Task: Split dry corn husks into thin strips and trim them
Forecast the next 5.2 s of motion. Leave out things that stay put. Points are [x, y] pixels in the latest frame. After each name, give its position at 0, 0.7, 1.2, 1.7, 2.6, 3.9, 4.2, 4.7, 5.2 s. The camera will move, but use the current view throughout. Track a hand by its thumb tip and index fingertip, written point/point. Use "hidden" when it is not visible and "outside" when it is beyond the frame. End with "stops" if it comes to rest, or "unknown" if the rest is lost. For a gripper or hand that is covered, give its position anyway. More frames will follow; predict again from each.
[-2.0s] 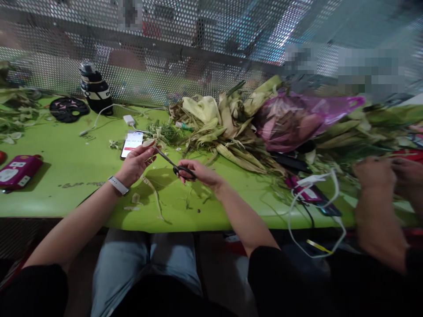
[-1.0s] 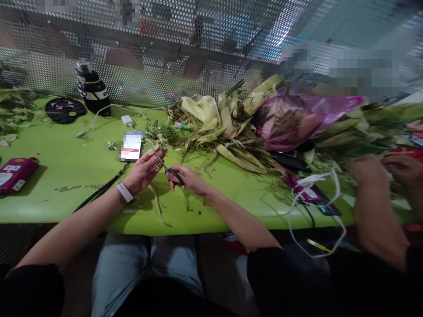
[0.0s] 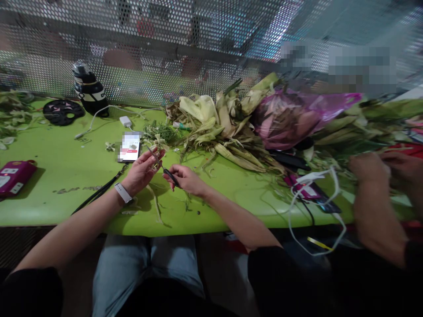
black scissors: [167, 173] [180, 165] [183, 174] stops
small bundle of husk strips: [157, 153] [152, 147] [163, 156] [171, 160] [175, 162] [174, 159] [167, 158] [162, 159] [158, 163]
left hand: [157, 158]/[156, 149] [153, 153]/[151, 147] [161, 159]/[161, 153] [166, 163]/[167, 159] [169, 168]/[171, 164] [170, 167]/[170, 172] [165, 162]/[166, 161] [152, 155]/[152, 143] [159, 161]/[159, 162]
right hand: [161, 179]/[168, 179] [180, 171]/[186, 166] [175, 162]/[177, 155] [174, 164]/[172, 160] [180, 150]/[174, 152] [183, 149]/[176, 153] [171, 158]/[168, 160] [163, 163]/[163, 164] [158, 168]/[159, 172]

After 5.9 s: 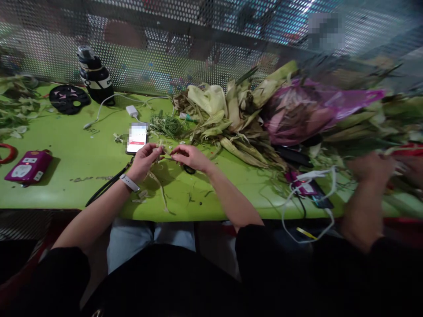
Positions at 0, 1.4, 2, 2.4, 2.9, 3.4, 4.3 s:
black scissors: [188, 169] [187, 151] [179, 157] [178, 156] [179, 155] [185, 153] [183, 159]
small bundle of husk strips: [166, 153] [157, 149] [160, 151] [160, 150] [160, 150] [161, 145] [167, 148]
right hand: [172, 158]/[172, 158] [185, 157]/[189, 153] [178, 170]/[181, 160] [177, 169]/[183, 160] [177, 168]/[185, 160] [185, 159]/[190, 157] [170, 148]/[175, 153]

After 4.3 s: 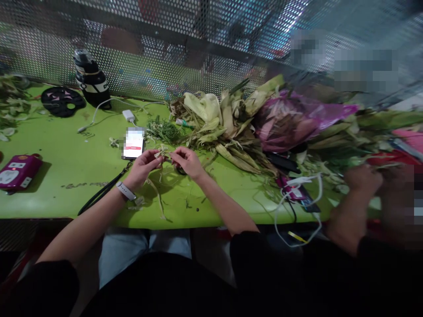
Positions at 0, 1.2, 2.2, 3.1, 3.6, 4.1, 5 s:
pale corn husk: [204, 107] [204, 107] [205, 102] [212, 115] [197, 128] [184, 135] [182, 138]
left hand: [163, 159]/[160, 153] [172, 172]/[173, 172] [170, 165]/[170, 165] [164, 156]/[161, 170] [193, 154]/[189, 154] [198, 152]/[195, 149] [190, 153]/[190, 151]
right hand: [168, 154]/[172, 158] [168, 106]/[163, 112] [208, 111]/[215, 105] [232, 126]/[230, 125] [216, 142]/[215, 136] [206, 145]/[208, 146] [195, 157]/[195, 153]

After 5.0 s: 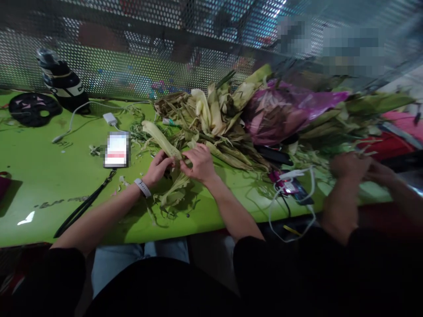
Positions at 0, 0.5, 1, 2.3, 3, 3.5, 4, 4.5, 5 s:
pale corn husk: [165, 143] [163, 141] [165, 140] [176, 134] [164, 136] [182, 134] [163, 147] [171, 148] [178, 154]
left hand: [175, 158]/[175, 155] [177, 160]/[174, 159] [179, 159]/[178, 162] [174, 157]/[171, 159] [171, 152]/[171, 156] [169, 151]/[168, 155] [180, 159]/[170, 148] [168, 154]/[165, 148] [172, 155]/[172, 149]
right hand: [181, 161]/[182, 157] [179, 160]/[180, 159] [179, 162]/[181, 162] [188, 149]/[185, 155] [177, 160]/[176, 154] [203, 145]/[199, 144] [183, 159]/[181, 154] [189, 152]/[190, 146] [192, 147]/[191, 152]

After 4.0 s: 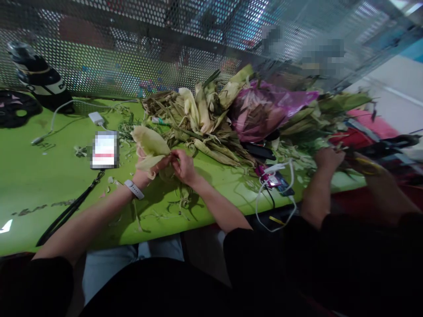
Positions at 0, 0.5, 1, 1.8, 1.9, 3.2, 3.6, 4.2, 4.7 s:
pale corn husk: [152, 146] [160, 148] [168, 153] [175, 142] [175, 142] [171, 155] [176, 165] [180, 155] [166, 156]
left hand: [169, 158]/[159, 147] [157, 153]/[154, 148] [162, 154]/[161, 148] [149, 144]/[145, 145] [151, 145]/[146, 147] [161, 165]/[157, 161] [177, 187]/[172, 185] [166, 165]/[167, 164] [157, 146]/[158, 146]
right hand: [172, 157]/[170, 153] [178, 150]/[179, 144] [181, 146]/[180, 150] [196, 141]/[194, 140] [194, 141]/[192, 139] unknown

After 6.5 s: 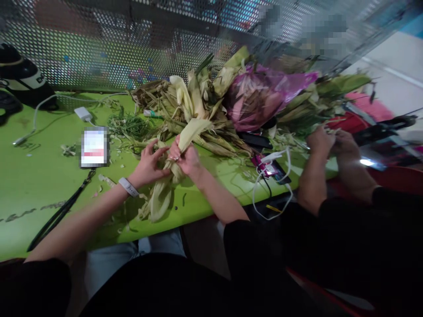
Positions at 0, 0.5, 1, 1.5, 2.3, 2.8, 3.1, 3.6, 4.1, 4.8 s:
pale corn husk: [188, 137] [178, 147] [211, 135] [252, 120] [191, 132] [188, 127] [181, 119] [147, 128] [137, 126] [150, 139]
left hand: [171, 173]/[170, 151] [169, 173]/[170, 169] unknown
right hand: [176, 136]/[177, 144] [168, 155]/[174, 160] unknown

